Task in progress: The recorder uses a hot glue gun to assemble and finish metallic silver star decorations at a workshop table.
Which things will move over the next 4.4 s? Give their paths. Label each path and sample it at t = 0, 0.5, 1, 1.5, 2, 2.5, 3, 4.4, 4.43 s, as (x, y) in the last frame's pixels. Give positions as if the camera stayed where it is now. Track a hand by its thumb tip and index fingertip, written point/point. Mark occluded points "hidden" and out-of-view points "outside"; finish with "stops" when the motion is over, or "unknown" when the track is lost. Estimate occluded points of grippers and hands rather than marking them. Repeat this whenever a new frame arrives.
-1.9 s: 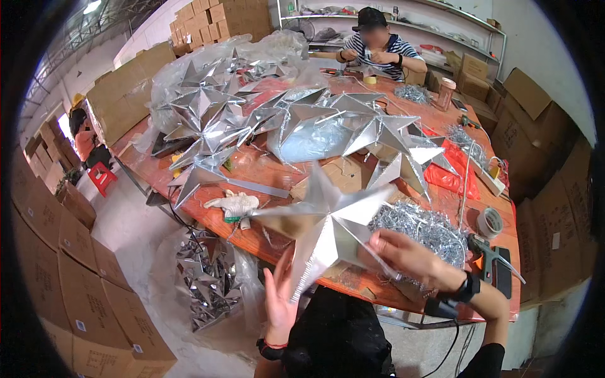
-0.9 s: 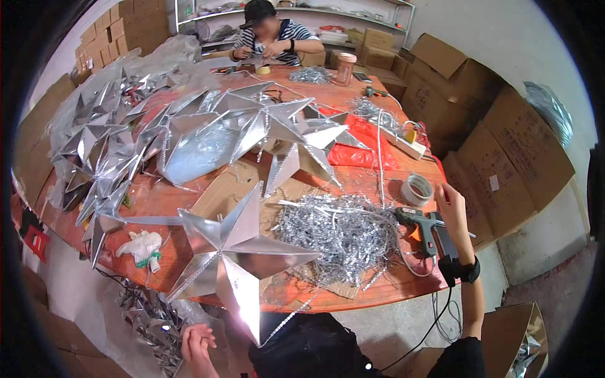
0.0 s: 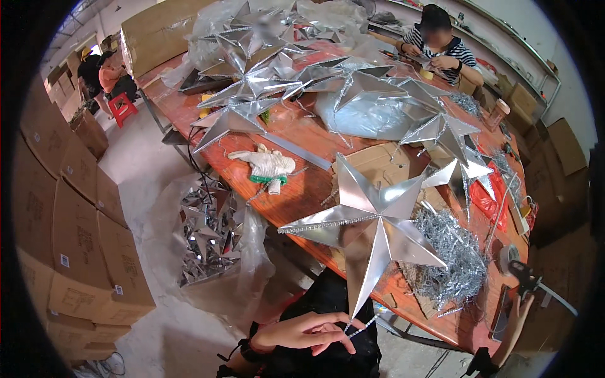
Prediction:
dark green hot glue gun: (525, 278) (565, 269) (440, 341) (421, 321) (418, 318) (430, 288) (431, 282) (442, 235) (443, 235)
silver rhinestone strip: (364, 326) (329, 333) (338, 328) (349, 322) (349, 322) (347, 322) (346, 323) (341, 320) (341, 320)
left hand: (338, 335)/(358, 323) (310, 340)/(321, 339) (325, 312)/(335, 294) (343, 334)/(354, 323) (341, 334)/(354, 323) (340, 334)/(353, 323) (341, 333)/(353, 328) (331, 323)/(340, 325) (330, 323)/(339, 325)
right hand: (520, 295)/(520, 292) (547, 285)/(551, 273) (430, 352)/(432, 327) (418, 340)/(421, 322) (417, 340)/(421, 322) (422, 314)/(429, 298) (423, 308)/(428, 291) (430, 261)/(433, 253) (430, 261)/(433, 253)

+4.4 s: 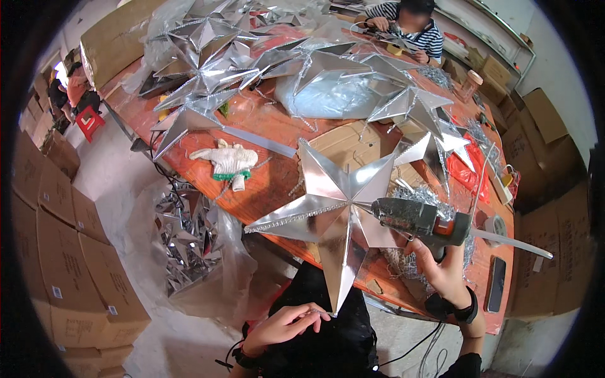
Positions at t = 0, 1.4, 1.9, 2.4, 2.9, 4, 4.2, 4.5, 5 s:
dark green hot glue gun: (420, 220) (499, 245) (490, 255) stops
silver rhinestone strip: (326, 314) (330, 345) (328, 347) (330, 346) (333, 345) (336, 354) (342, 356) (353, 353) (359, 287)
left hand: (317, 317)/(327, 317) outside outside outside outside (312, 261)/(351, 259) (320, 260)/(353, 256) (324, 257)/(354, 259) (318, 265)/(347, 262)
right hand: (410, 243)/(413, 233) (499, 253)/(496, 260) (504, 254)/(504, 258) (348, 343)/(338, 334) (340, 343)/(331, 334) outside outside outside (388, 251)/(389, 234)

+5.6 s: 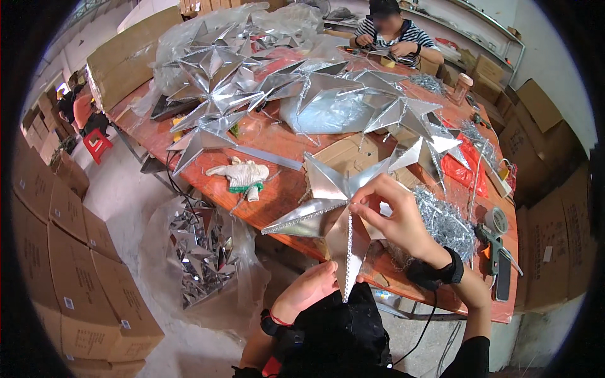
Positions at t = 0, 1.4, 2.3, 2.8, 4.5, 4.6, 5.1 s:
silver rhinestone strip: (349, 250) (349, 253) (350, 251) (350, 250) (307, 220) stops
left hand: (329, 263)/(354, 260) (349, 249)/(350, 230) (346, 249)/(350, 230) (344, 249)/(349, 231) (293, 307)/(302, 287) (293, 315)/(305, 295) (398, 297)/(403, 275)
right hand: (356, 210)/(359, 201) (355, 212)/(359, 196) (362, 205)/(358, 198) (363, 204)/(357, 197) (424, 265)/(415, 269) (422, 267)/(411, 275) (419, 281)/(397, 294)

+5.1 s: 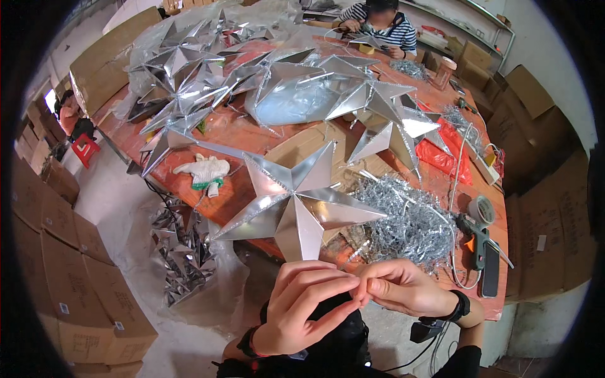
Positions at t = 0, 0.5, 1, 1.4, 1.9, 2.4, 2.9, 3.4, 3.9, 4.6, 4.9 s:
left hand: (352, 300)/(351, 277) (339, 281)/(334, 275) (332, 288)/(331, 285) (196, 268)/(202, 273) (195, 286)/(194, 292) (203, 289)/(204, 283) (330, 316)/(328, 301) (339, 310)/(340, 298) (338, 307)/(338, 300) (349, 312)/(345, 303) (352, 316)/(346, 306)
right hand: (373, 284)/(349, 297) (368, 282)/(338, 283) (364, 290)/(338, 289) (378, 268)/(383, 284) (378, 266)/(389, 283) (383, 261)/(392, 277) (374, 289)/(369, 307) (375, 294)/(368, 311) (373, 297)/(362, 308) (389, 268)/(381, 292) (387, 269)/(379, 293)

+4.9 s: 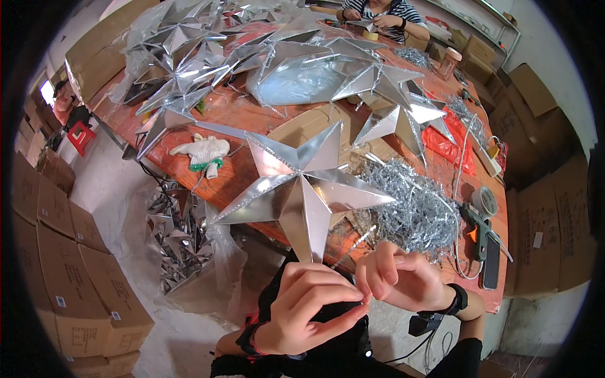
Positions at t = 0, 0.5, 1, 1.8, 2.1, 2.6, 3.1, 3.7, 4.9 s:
dark green hot glue gun: (477, 225) (477, 225) (477, 225) (477, 225) (477, 225) (474, 224) (528, 210) (401, 258) (388, 277)
silver rhinestone strip: (353, 248) (353, 248) (353, 248) (353, 248) (353, 248) (353, 248) (353, 248) (330, 284) (314, 297)
left hand: (361, 305)/(356, 295) (347, 295)/(349, 286) (335, 292)/(330, 287) (291, 292)/(289, 289) (213, 262)/(214, 271) (232, 259)/(226, 258) (280, 275)/(282, 280) (319, 301)/(322, 294) (305, 319)/(305, 300)
right hand: (398, 256)/(390, 281) (391, 269)/(376, 285) (387, 291)/(362, 300) (410, 246)/(396, 274) (494, 200)/(487, 194) (475, 232)/(481, 241) (517, 241)/(522, 228) (396, 287)/(402, 267) (394, 298)/(395, 282)

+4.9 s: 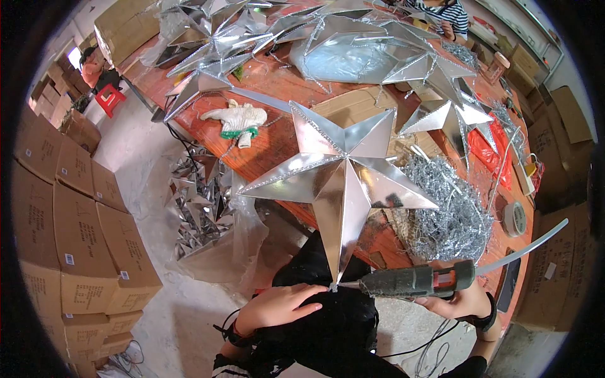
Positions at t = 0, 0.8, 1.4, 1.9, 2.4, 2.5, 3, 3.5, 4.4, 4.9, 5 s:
dark green hot glue gun: (416, 282) (425, 269) (425, 225) (428, 223) (432, 171) (431, 169) (428, 171) (424, 175) (529, 245) (507, 255) (507, 255)
silver rhinestone strip: (333, 287) (335, 287) (336, 288) (335, 288) (332, 283) (332, 282) (333, 282) (331, 285) (326, 320) (327, 319) (337, 306)
left hand: (319, 308)/(323, 289) (324, 295)/(325, 262) (325, 298)/(331, 292) (323, 296)/(325, 289) (318, 289)/(316, 284) (317, 288)/(316, 284) (317, 286)/(317, 279) (320, 285)/(317, 279) outside (289, 349)/(306, 354) (312, 328)/(327, 324)
right hand: (417, 306)/(422, 289) (416, 297)/(424, 276) (421, 254)/(426, 232) (422, 252)/(430, 231) (426, 199)/(422, 196) (424, 196)/(421, 199) (422, 196)/(421, 201) (421, 203)/(417, 198) (522, 255)/(518, 253) (515, 267)/(514, 272) (524, 268)/(525, 269)

